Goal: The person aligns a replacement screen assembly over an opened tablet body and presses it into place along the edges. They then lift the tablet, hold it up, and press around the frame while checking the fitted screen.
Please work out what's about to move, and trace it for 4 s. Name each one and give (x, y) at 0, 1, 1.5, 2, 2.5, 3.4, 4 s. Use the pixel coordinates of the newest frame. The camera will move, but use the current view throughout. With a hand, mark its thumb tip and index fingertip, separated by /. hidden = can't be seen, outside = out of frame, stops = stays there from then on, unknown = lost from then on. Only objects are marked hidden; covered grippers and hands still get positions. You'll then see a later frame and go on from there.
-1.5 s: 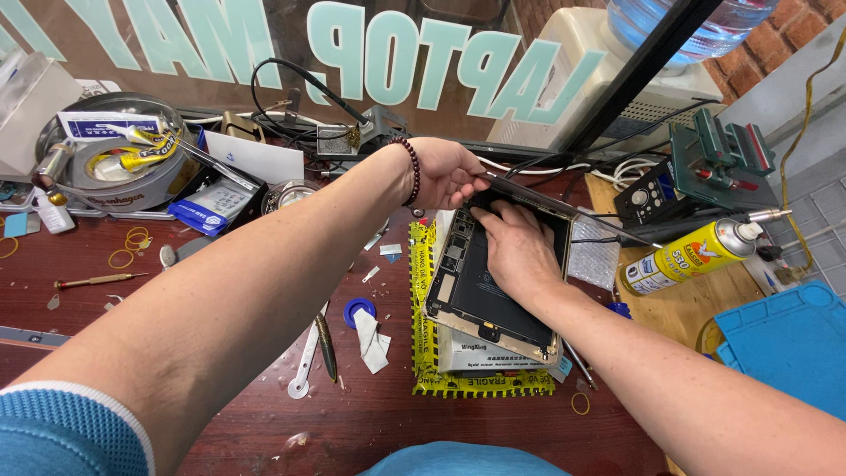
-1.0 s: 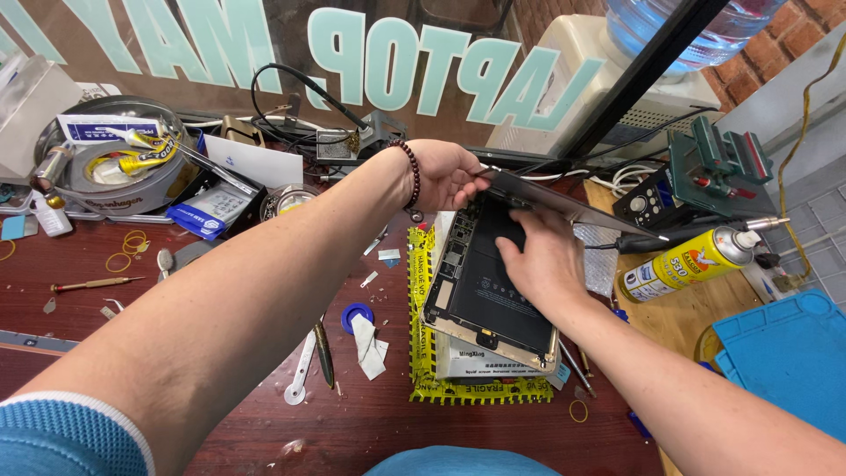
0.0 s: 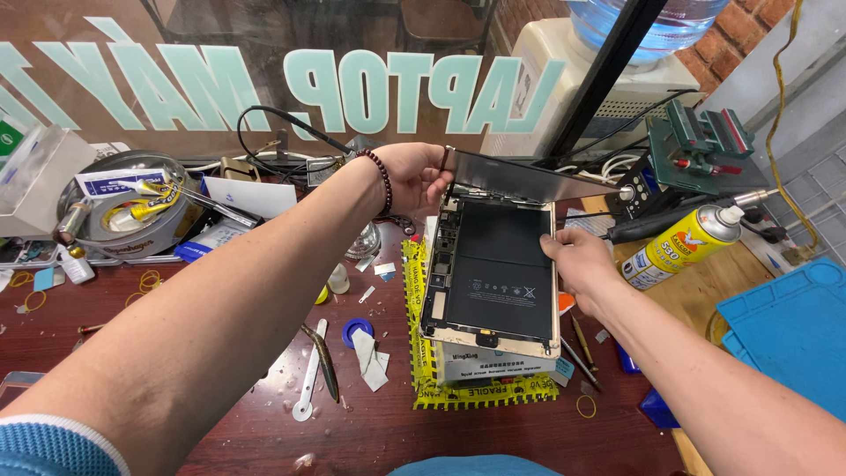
gold tablet body with battery: (493, 272) (502, 268) (511, 262) (511, 271) stops
black tablet screen panel: (521, 180) (556, 190) (561, 187) (530, 162) (529, 167) (525, 165) (532, 152)
left hand: (455, 160)/(451, 168) (471, 144)/(470, 154) (473, 147)/(470, 154) (454, 157)/(449, 168) (451, 154)/(445, 166) (461, 176)/(461, 169) (459, 169)/(456, 168)
right hand: (542, 238)/(543, 246) (549, 233)/(539, 239) (557, 223)/(546, 232) (564, 220)/(573, 233) (557, 192)/(558, 179) (558, 184)/(556, 183) (562, 173)/(562, 176)

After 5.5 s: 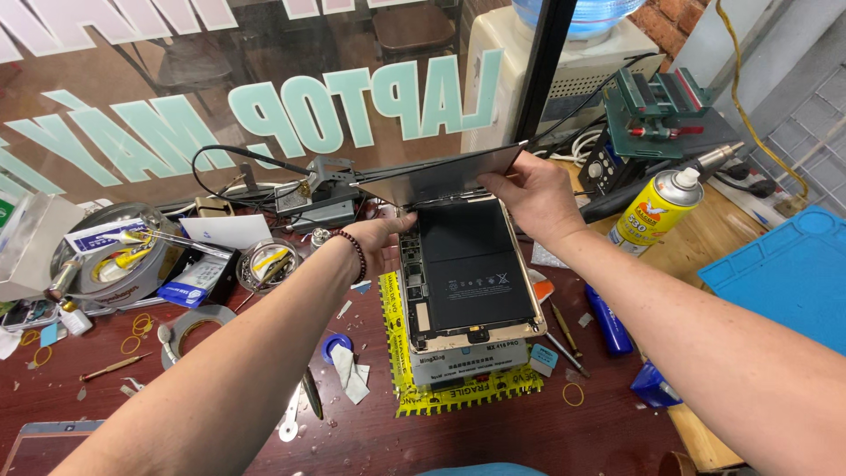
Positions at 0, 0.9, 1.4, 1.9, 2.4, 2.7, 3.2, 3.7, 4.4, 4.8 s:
left hand: (414, 219)/(398, 230) (418, 231)/(410, 232) (416, 233)/(414, 235) (416, 231)/(410, 235) (419, 235)/(405, 236) (416, 238)/(411, 233) (396, 245)/(412, 234) (400, 250)/(412, 236) (413, 245)/(414, 236) (406, 236)/(414, 233)

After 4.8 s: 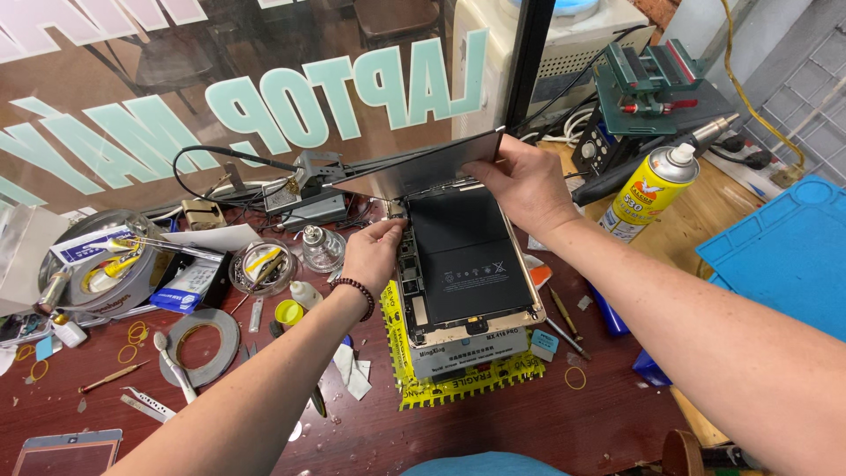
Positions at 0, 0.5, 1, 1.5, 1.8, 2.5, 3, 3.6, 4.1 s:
black tablet screen panel: (426, 168) (423, 168) (422, 172) (416, 181) (420, 185) (429, 186) (435, 187) (434, 185) (449, 190)
left hand: (398, 226)/(407, 223) (400, 236)/(406, 221) (396, 241)/(401, 224) (401, 241)/(403, 224) (419, 242)/(407, 224) (424, 251)/(405, 226) (395, 227)/(384, 228) (405, 229)/(397, 226) (405, 228)/(399, 224)
right hand: (469, 168)/(471, 155) (468, 165)/(469, 156) (465, 168)/(467, 157) (469, 172)/(472, 163) (467, 174)/(472, 163) (475, 180)/(477, 169) (479, 185)/(484, 174) (479, 185)/(480, 171) (486, 196)/(489, 184)

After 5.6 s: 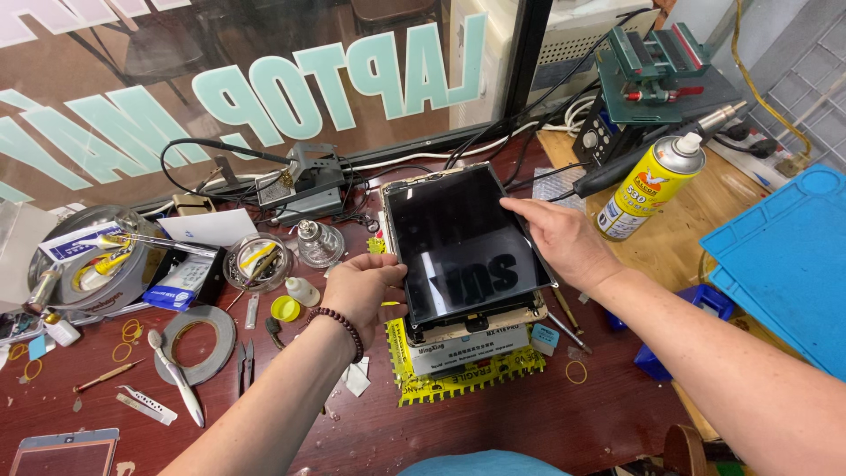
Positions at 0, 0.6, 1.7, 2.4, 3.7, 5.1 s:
gold tablet body with battery: (461, 255) (461, 255) (461, 255) (461, 255) (461, 245) (449, 191)
black tablet screen panel: (463, 243) (462, 243) (460, 245) (459, 246) (462, 242) (450, 189)
left hand: (403, 269)/(397, 264) (404, 270)/(403, 263) (405, 271)/(403, 264) (414, 272)/(405, 266) (404, 310)/(419, 321) (332, 176)/(397, 184)
right hand: (528, 223)/(505, 201) (531, 216)/(506, 201) (515, 222)/(514, 214) (511, 222)/(515, 213) (492, 142)/(483, 160) (607, 182)/(553, 194)

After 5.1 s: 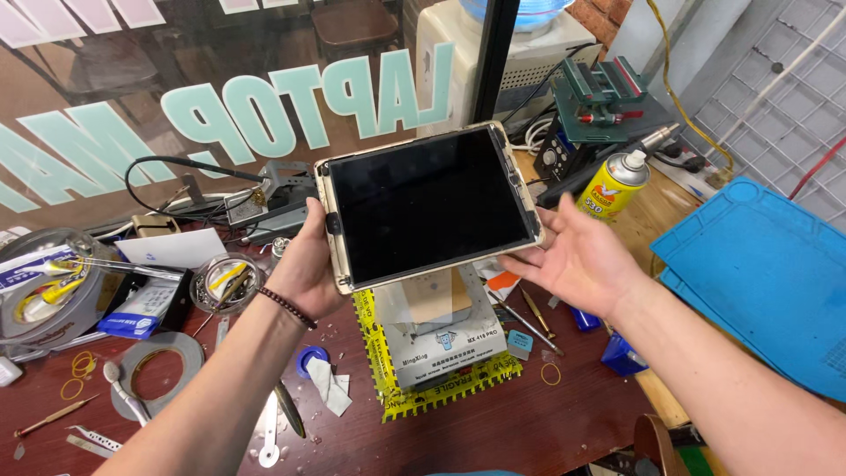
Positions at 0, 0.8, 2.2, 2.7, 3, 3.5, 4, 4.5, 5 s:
gold tablet body with battery: (427, 206) (401, 214) (427, 243) (434, 248) stops
black tablet screen panel: (427, 205) (401, 213) (427, 241) (434, 246) stops
left hand: (312, 194)/(376, 201) (288, 180)/(375, 164) (357, 163)/(417, 195) (366, 177)/(423, 211) stops
right hand: (567, 196)/(520, 208) (504, 208)/(465, 204) (479, 153)/(467, 153) (480, 162)/(469, 164) (479, 168)/(468, 169) stops

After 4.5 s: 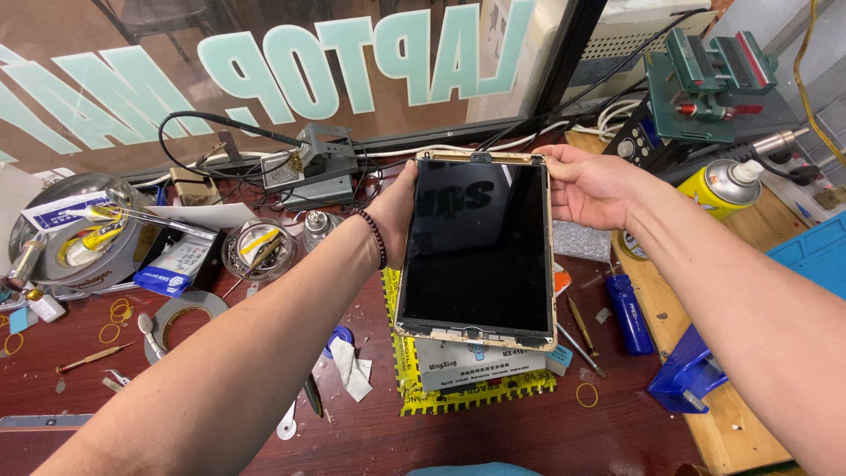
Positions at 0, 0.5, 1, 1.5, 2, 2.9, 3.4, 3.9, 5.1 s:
gold tablet body with battery: (478, 245) (479, 245) (480, 245) (479, 239) (380, 229) outside outside outside outside
black tablet screen panel: (478, 242) (479, 243) (480, 242) (478, 238) (379, 226) outside outside outside outside
left hand: (415, 155)/(469, 197) (415, 155)/(466, 196) (417, 156)/(465, 196) (415, 151)/(471, 194) (278, 152)/(358, 185) outside outside outside outside
right hand: (546, 157)/(532, 156) (546, 158)/(529, 156) (544, 159)/(530, 159) (544, 146)/(527, 148) (417, 112)/(409, 114) outside outside outside outside

